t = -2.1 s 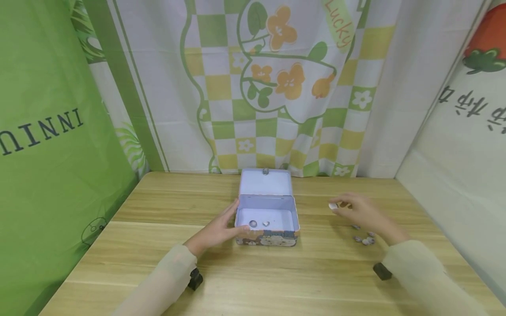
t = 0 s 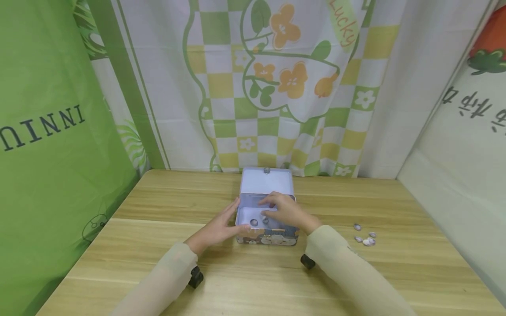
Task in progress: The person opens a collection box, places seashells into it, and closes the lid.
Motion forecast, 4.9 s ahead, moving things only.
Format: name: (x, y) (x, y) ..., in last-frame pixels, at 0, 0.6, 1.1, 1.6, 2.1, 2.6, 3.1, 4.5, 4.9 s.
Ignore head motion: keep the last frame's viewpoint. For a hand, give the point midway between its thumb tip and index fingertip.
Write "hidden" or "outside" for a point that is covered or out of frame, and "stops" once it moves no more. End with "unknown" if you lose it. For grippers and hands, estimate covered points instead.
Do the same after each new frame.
small purple and white seashell: (357, 226) (357, 226) (357, 226) (357, 226) (357, 226) (357, 226) (358, 226) (341, 212) (322, 208)
right hand: (266, 209) (270, 209) (285, 207) (312, 206) (343, 211) (355, 222) (358, 226) (340, 211) (322, 208)

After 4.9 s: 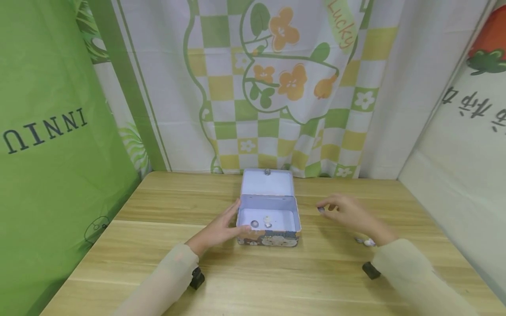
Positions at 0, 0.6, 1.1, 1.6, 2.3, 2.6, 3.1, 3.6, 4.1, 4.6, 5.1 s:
small purple and white seashell: (322, 209) (288, 207) (278, 210) (276, 212) (282, 222) stops
right hand: (322, 209) (293, 208) (283, 212) (279, 213) (280, 213) (283, 211) (302, 210) (330, 215) (350, 227) (357, 237) (358, 238)

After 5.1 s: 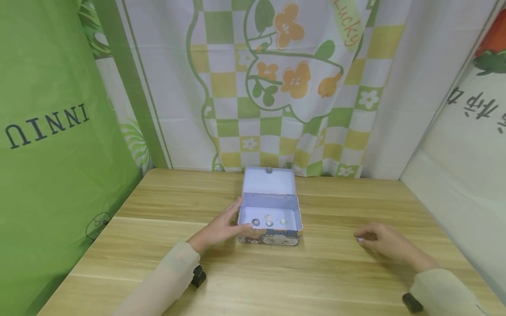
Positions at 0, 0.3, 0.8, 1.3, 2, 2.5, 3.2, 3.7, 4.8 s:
small purple-gray seashell: (361, 239) (359, 236) (349, 222) (333, 212) (302, 205) (287, 205) (278, 207) (279, 215) (290, 216)
right hand: (359, 238) (358, 236) (349, 220) (335, 210) (305, 205) (290, 205) (280, 206) (281, 207) (306, 208)

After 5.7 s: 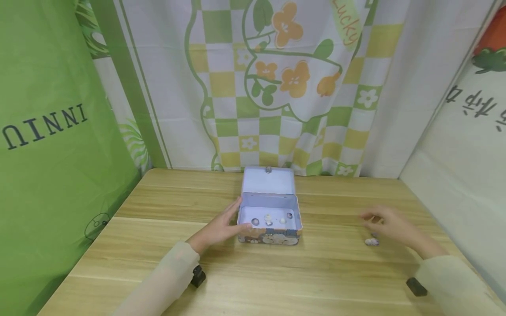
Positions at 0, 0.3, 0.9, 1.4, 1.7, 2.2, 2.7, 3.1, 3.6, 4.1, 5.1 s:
small gray seashell: (375, 235) (375, 235) (374, 235) (375, 235) (375, 235) (374, 226) (366, 216) (349, 208) (321, 203) (297, 201) (277, 206)
right hand: (363, 220) (371, 227) (374, 233) (375, 234) (375, 233) (375, 224) (367, 216) (352, 210) (324, 205) (300, 203) (281, 206)

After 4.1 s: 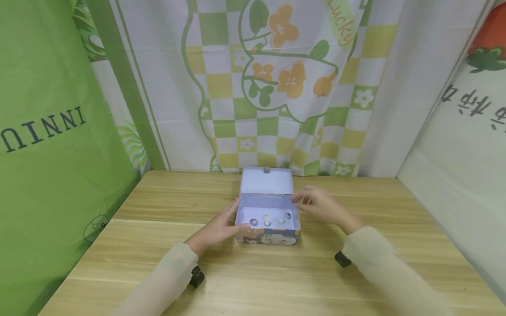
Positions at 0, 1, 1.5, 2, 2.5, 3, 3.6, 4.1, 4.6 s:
small gray seashell: (294, 201) (275, 206) (287, 220) stops
right hand: (298, 203) (279, 206) (279, 208) (280, 207) (292, 204) (313, 207) (348, 219) (367, 228) (369, 235)

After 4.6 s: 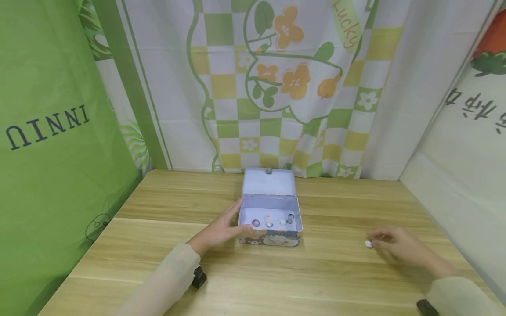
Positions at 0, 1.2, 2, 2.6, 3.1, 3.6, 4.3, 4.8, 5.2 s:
small lavender and white seashell: (374, 241) (374, 241) (366, 226) (333, 212) (301, 207) (285, 205) (278, 210) (282, 225) (282, 225)
right hand: (372, 238) (373, 239) (365, 224) (335, 210) (304, 207) (289, 205) (282, 211) (281, 211) (286, 209)

